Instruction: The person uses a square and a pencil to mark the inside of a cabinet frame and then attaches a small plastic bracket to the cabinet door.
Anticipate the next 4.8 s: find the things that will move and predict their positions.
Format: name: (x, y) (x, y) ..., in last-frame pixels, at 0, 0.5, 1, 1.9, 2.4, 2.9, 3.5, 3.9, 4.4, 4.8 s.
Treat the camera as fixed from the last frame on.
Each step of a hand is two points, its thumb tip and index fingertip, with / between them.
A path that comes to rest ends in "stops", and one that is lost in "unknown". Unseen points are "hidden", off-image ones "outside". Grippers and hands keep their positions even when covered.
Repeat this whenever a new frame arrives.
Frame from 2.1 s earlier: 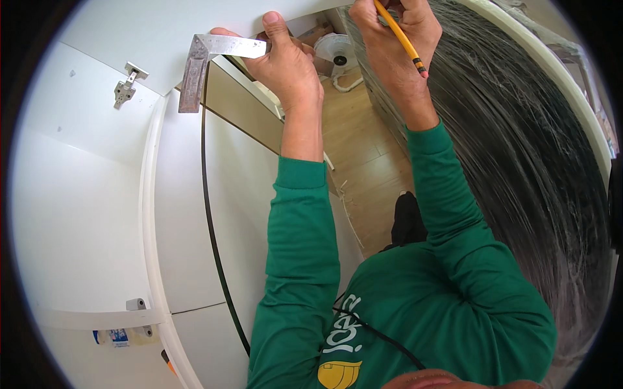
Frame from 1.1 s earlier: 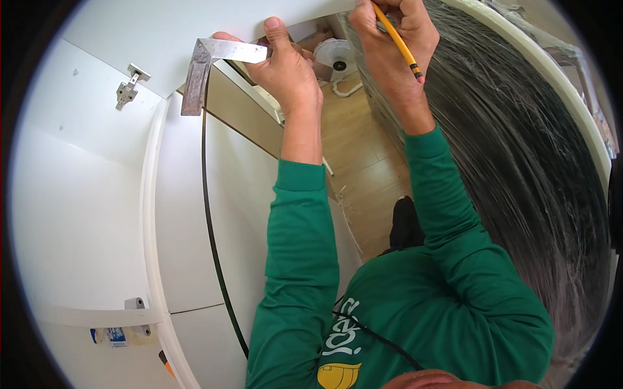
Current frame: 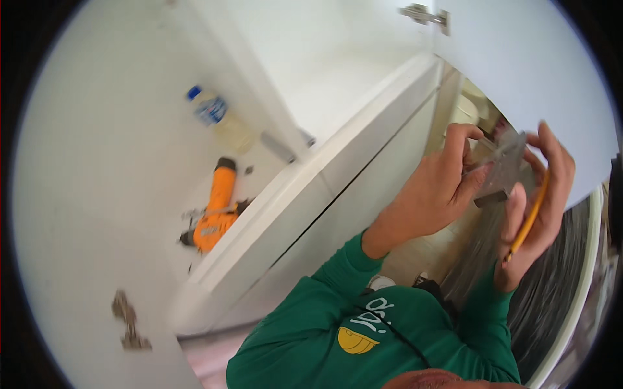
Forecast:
metal try square: (502, 167) (369, 19) (343, 79) (350, 83) stops
yellow pencil: (528, 216) outside (349, 64) (433, 195) (481, 214) (473, 235) (464, 256) (474, 276) (478, 281) (486, 290)
small square gray bracket: (249, 170) (249, 170) (251, 167) (339, 180) (440, 192) (456, 213) hidden hidden hidden hidden
left hand: (481, 170)/(476, 154) (295, 233)/(275, 191) (243, 171)/(247, 163) (331, 186)/(325, 173) (434, 194)/(436, 187) (456, 202)/(456, 202) (464, 229)/(469, 221) (474, 236)/(479, 232) (482, 246)/(483, 246) (485, 250)/(488, 249)
right hand: (509, 174)/(533, 135) (369, 0)/(368, 6) (351, 80)/(355, 74) (374, 193)/(358, 161) (449, 195)/(448, 183) (465, 228)/(462, 221) (462, 254)/(473, 249) (474, 269)/(487, 265) (477, 277)/(487, 269) (486, 281)/(493, 270)

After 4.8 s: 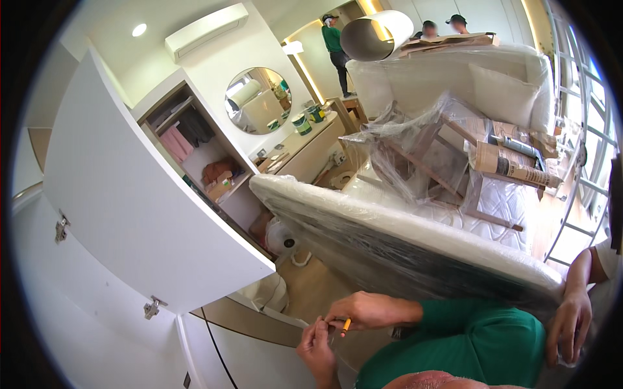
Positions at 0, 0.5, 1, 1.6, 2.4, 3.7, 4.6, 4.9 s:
yellow pencil: (347, 326) (346, 325) (359, 282) (371, 260) (376, 253) (364, 255) (314, 313) (316, 300)
small square gray bracket: hidden hidden hidden (344, 269) (348, 263) (334, 269) (289, 342) (290, 325)
left hand: (319, 324)/(321, 319) (329, 316)/(331, 310) (266, 356)/(267, 351) outside outside (298, 343)/(283, 337) (285, 350)/(280, 343) (288, 330)/(288, 322)
right hand: (336, 329)/(330, 321) (341, 324)/(338, 310) (345, 294)/(343, 295) (347, 270)/(341, 268) (350, 264)/(345, 260) (339, 266)/(339, 271) (290, 337)/(286, 327) (292, 320)/(290, 315)

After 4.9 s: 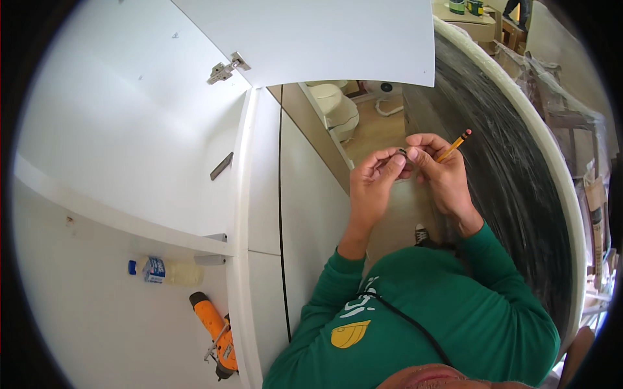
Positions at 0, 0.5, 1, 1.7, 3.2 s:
yellow pencil: (452, 148) (460, 124) (466, 98) (468, 88) (470, 89)
small square gray bracket: (403, 154) (417, 111) (426, 93) (419, 74) (412, 76)
left hand: (397, 158)/(399, 149) (410, 114)/(410, 109) (424, 99)/(427, 98) (418, 81)/(418, 85) (410, 82)/(412, 83)
right hand: (413, 149)/(409, 143) (427, 118)/(422, 113) (436, 94)/(434, 97) (437, 82)/(431, 74) (436, 81)/(432, 74)

